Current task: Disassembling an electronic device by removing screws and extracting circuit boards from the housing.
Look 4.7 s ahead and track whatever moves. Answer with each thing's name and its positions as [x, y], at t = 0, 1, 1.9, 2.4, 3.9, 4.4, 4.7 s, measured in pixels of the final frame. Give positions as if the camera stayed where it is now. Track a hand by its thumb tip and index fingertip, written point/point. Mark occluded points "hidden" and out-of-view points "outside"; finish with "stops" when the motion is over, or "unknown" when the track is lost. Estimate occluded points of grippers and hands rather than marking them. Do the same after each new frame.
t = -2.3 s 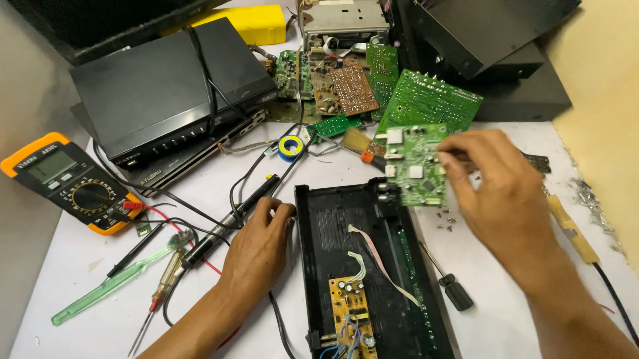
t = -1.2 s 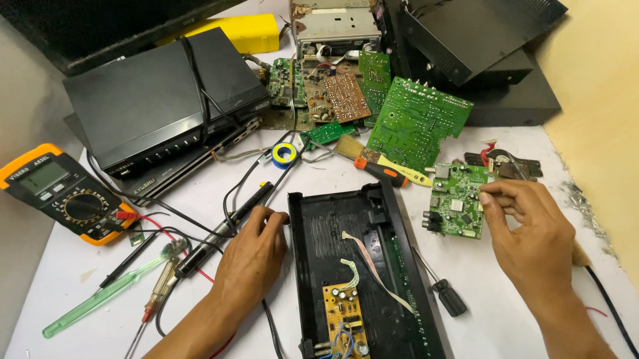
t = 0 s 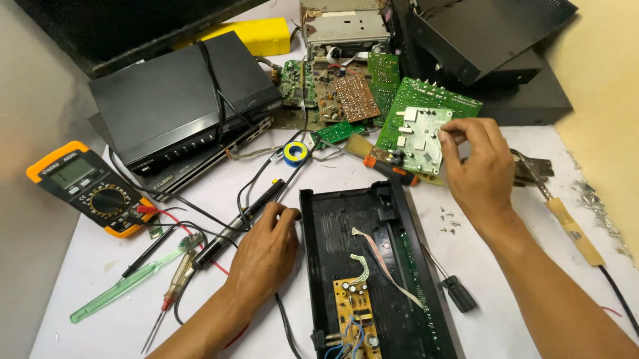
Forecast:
small green circuit board with ports: [420, 141] [397, 139] stops
black device housing with yellow board: [373, 279] [373, 279] [373, 279] [372, 276] [343, 249] [371, 253] [369, 256]
left hand: [289, 233]/[293, 219] [333, 252]/[320, 233] [313, 313]/[326, 303] outside/[370, 336] [343, 355]/[324, 346] [370, 358]/[343, 344] [358, 350]/[356, 347]
right hand: [446, 133]/[447, 129] [336, 261]/[325, 242] [456, 212]/[454, 204] [432, 227]/[426, 216] [389, 242]/[384, 202] [410, 238]/[406, 209] [402, 232]/[401, 214]

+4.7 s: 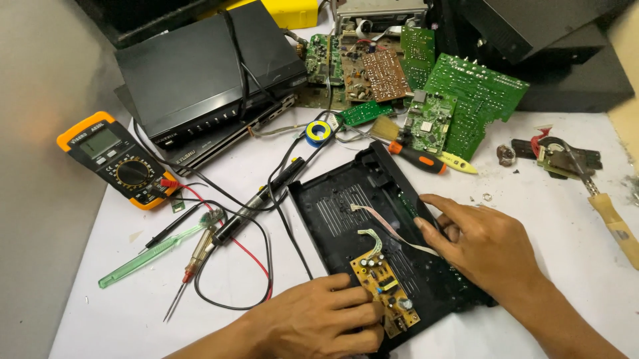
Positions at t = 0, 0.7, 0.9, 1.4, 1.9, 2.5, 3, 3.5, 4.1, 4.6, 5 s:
black device housing with yellow board: [389, 244] [388, 235] [386, 235] [376, 236] [373, 233] [373, 235] [375, 234] [372, 232] [372, 231] [370, 227] [370, 224]
black-handled screwdriver: hidden [482, 267] [499, 255] [424, 228] [395, 228] [392, 229] hidden hidden [391, 225] hidden hidden
left hand: [377, 339]/[374, 336] [377, 330]/[369, 315] [382, 347]/[360, 313] [378, 351]/[357, 310] [377, 350]/[359, 309] [379, 349]/[358, 311] [385, 345]/[359, 303] [383, 341]/[364, 306] [385, 338]/[370, 306] [386, 332]/[370, 302] [361, 286]/[368, 296]
right hand: [427, 221]/[427, 203] [484, 298]/[489, 276] [507, 278]/[491, 248] [424, 229]/[429, 215] [388, 223]/[402, 217] [376, 223]/[406, 224] [370, 231]/[403, 219] [359, 244]/[395, 217] [371, 234]/[400, 224] [383, 245]/[382, 235] [379, 245]/[383, 228]

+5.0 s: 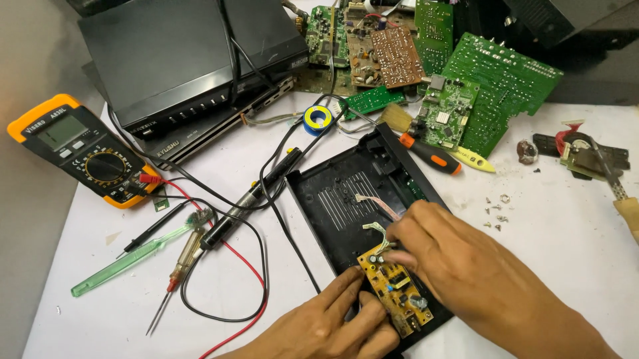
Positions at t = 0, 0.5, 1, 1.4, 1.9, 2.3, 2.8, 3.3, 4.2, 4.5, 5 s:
black-handled screwdriver: hidden hidden hidden hidden [406, 237] hidden hidden hidden [401, 239] [400, 237] [449, 205]
left hand: [369, 308]/[376, 317] [374, 310]/[372, 322] outside/[370, 324] [396, 356]/[369, 323] [391, 346]/[370, 322] stops
right hand: [389, 256]/[393, 237] [425, 253]/[385, 235] [437, 252]/[376, 230] [400, 249]/[384, 220] [375, 245]/[417, 233] [370, 254]/[411, 236] [436, 261]/[391, 249] [395, 263]/[378, 246] [392, 238]/[411, 234] [416, 237]/[402, 239] [425, 225]/[438, 201]

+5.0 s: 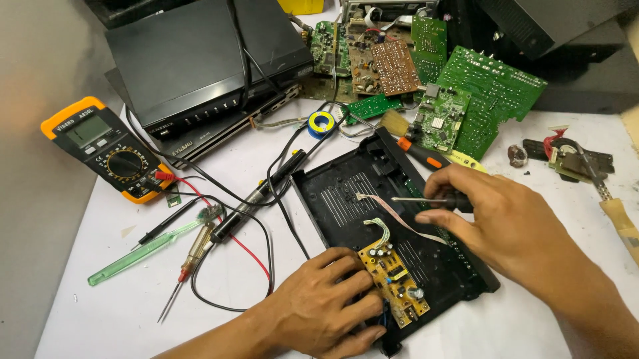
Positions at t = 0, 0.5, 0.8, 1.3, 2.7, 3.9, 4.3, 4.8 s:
black device housing with yellow board: [387, 233] [386, 231] [386, 231] [388, 233] [365, 214] stops
black-handled screwdriver: [443, 201] [410, 234] [409, 237] [476, 203] [451, 266] [423, 269] [428, 267] [432, 265]
left hand: [387, 328]/[374, 305] [388, 324]/[373, 304] [388, 326]/[373, 304] [388, 338]/[376, 305] [379, 309]/[383, 275] stops
right hand: [421, 220]/[433, 198] [398, 240]/[387, 230] [405, 243]/[385, 234] [440, 215]/[439, 204] [437, 272]/[449, 261] [429, 281]/[404, 263] [451, 280]/[417, 260] [412, 291]/[426, 240]

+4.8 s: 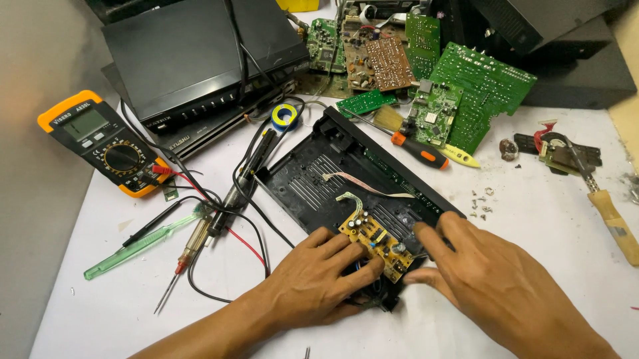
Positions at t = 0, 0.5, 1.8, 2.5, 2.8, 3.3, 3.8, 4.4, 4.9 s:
black-handled screwdriver: [427, 256] [424, 254] [425, 256] [426, 252] [431, 246] [475, 220] [443, 259] [477, 238] [508, 208]
right hand: [408, 282]/[421, 232] [398, 262]/[437, 256] [452, 261]/[419, 268] [442, 259]/[432, 262] [418, 254]/[448, 252] [458, 235]/[460, 216] [419, 266]/[419, 250] [453, 246]/[449, 225] [491, 209]/[490, 198]

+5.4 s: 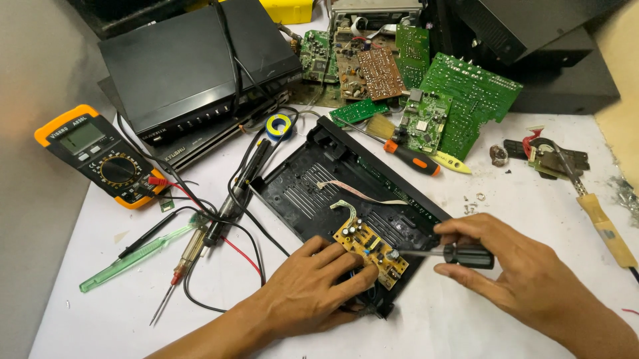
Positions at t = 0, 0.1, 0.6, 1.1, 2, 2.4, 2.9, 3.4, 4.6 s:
black-handled screwdriver: [447, 254] [437, 264] [417, 280] [416, 282] hidden hidden hidden hidden hidden
right hand: [444, 275]/[439, 229] [435, 283]/[434, 250] [401, 295]/[414, 267] [397, 294]/[413, 268] [397, 300]/[390, 286] [391, 306]/[385, 274] [383, 290]/[414, 265] [405, 296]/[395, 299] [393, 288]/[410, 279]

